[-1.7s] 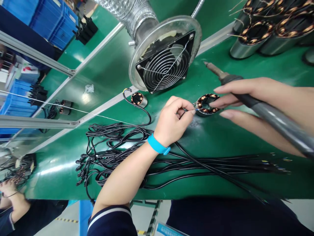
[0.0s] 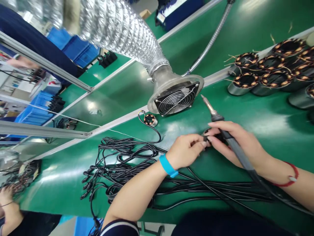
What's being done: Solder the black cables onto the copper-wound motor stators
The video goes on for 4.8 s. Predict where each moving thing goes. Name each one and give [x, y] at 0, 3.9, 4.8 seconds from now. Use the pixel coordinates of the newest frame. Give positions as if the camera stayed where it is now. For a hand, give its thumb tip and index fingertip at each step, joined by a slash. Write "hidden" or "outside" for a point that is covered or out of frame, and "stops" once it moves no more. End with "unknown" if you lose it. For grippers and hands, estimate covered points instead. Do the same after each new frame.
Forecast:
copper-wound motor stator: [210, 137] [107, 110] [107, 110]
black power cable: [137, 147] [77, 110] [77, 110]
black power cable: hidden [123, 145] [130, 136]
black power cable: hidden [128, 150] [133, 142]
thin solder wire: [115, 131] [46, 151] [104, 132]
left hand: [207, 142]/[203, 149] [92, 162]/[100, 152] [191, 165]/[187, 165]

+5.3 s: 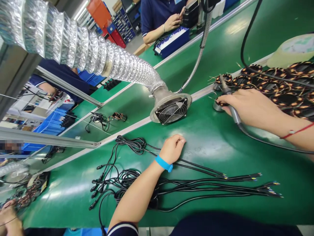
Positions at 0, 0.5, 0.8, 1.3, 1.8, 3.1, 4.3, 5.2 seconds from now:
soldering iron: [232, 107] [216, 146] [210, 148] [212, 144] [212, 144] [235, 143] [217, 150] [233, 141]
copper-wound motor stator: [222, 104] [198, 144] [200, 145] [201, 144] [202, 143] [202, 138] stops
thin solder wire: [113, 136] [109, 135] [112, 139] [118, 139] [117, 145] [125, 135] [121, 140] [123, 142]
left hand: [183, 141]/[185, 145] [189, 142]/[185, 149] [194, 143]/[191, 149] [199, 148]/[192, 153] [196, 145]/[195, 151] [200, 153]/[188, 150] [200, 152]/[191, 141] [193, 143]/[186, 146]
right hand: [220, 104]/[217, 105] [206, 148]/[196, 144] [200, 149]/[191, 143] [200, 149]/[195, 141] [199, 148]/[196, 138] [211, 142]/[207, 130] [195, 148]/[195, 136] [212, 139]/[208, 126]

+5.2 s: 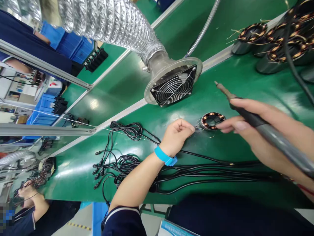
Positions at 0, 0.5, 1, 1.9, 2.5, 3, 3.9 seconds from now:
soldering iron: [260, 125] [255, 137] [253, 138] [250, 139] [231, 129] [228, 124] [227, 131]
thin solder wire: [113, 130] [121, 135] [124, 136] [126, 136] [122, 135] [121, 133] [123, 116]
right hand: [228, 123]/[222, 105] [242, 136]/[235, 136] unknown

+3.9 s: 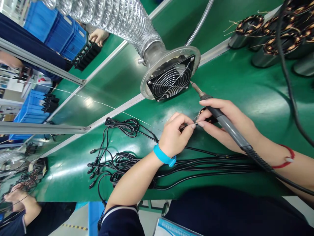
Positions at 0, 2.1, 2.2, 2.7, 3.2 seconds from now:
soldering iron: [225, 123] hidden [251, 143] [237, 128] [221, 131]
thin solder wire: [118, 110] [123, 126] [123, 126] [121, 124] [120, 124]

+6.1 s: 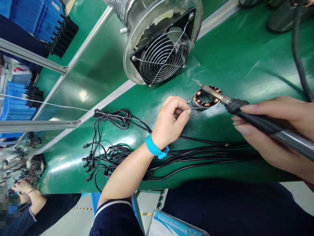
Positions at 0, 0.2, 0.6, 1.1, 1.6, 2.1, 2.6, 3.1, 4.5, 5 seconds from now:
soldering iron: [262, 123] [248, 117] [226, 106] [217, 104] [223, 109] [221, 101] [229, 101] [218, 115] [228, 120] [311, 116]
copper-wound motor stator: [207, 98] [207, 98] [203, 99] [202, 101] [207, 108] [206, 113] [208, 112] [201, 111] [130, 88] [130, 88]
thin solder wire: [110, 115] [110, 114] [107, 113] [103, 127] [104, 121] [105, 122] [104, 116] [102, 121] [82, 113] [89, 111]
left hand: [190, 109]/[187, 112] [190, 109]/[188, 113] [189, 109]/[187, 113] [190, 106]/[183, 113] [203, 102]/[187, 111] [189, 107]/[183, 112] [195, 103]/[186, 114] [210, 109]/[190, 118] [167, 86]/[176, 93] [188, 120]/[185, 128]

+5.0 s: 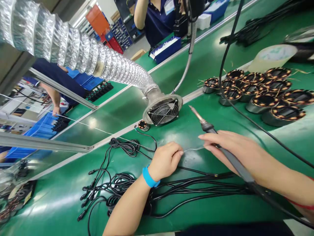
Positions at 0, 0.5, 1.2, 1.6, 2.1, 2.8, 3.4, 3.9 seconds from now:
soldering iron: [225, 149] [301, 123] [213, 143] [208, 146] [206, 148] [214, 140] [210, 146] [230, 138]
copper-wound motor stator: [282, 116] [280, 114] [197, 147] [195, 148] [194, 150] [199, 142] [198, 147] [200, 142]
thin solder wire: [123, 138] [127, 145] [120, 146] [120, 144] [123, 142] [126, 141] [123, 147] [127, 139]
left hand: [182, 152]/[180, 157] [186, 153]/[185, 154] [184, 146]/[182, 148] [185, 148]/[182, 149] [191, 149]/[182, 151] [202, 164]/[191, 159] [186, 141]/[184, 150] [199, 167]/[191, 166]
right hand: [209, 144]/[197, 141] [285, 125]/[276, 121] [201, 151]/[196, 139] [196, 153]/[191, 141] [194, 155]/[189, 146] [198, 145]/[197, 133] [197, 152]/[191, 140] [213, 139]/[206, 126]

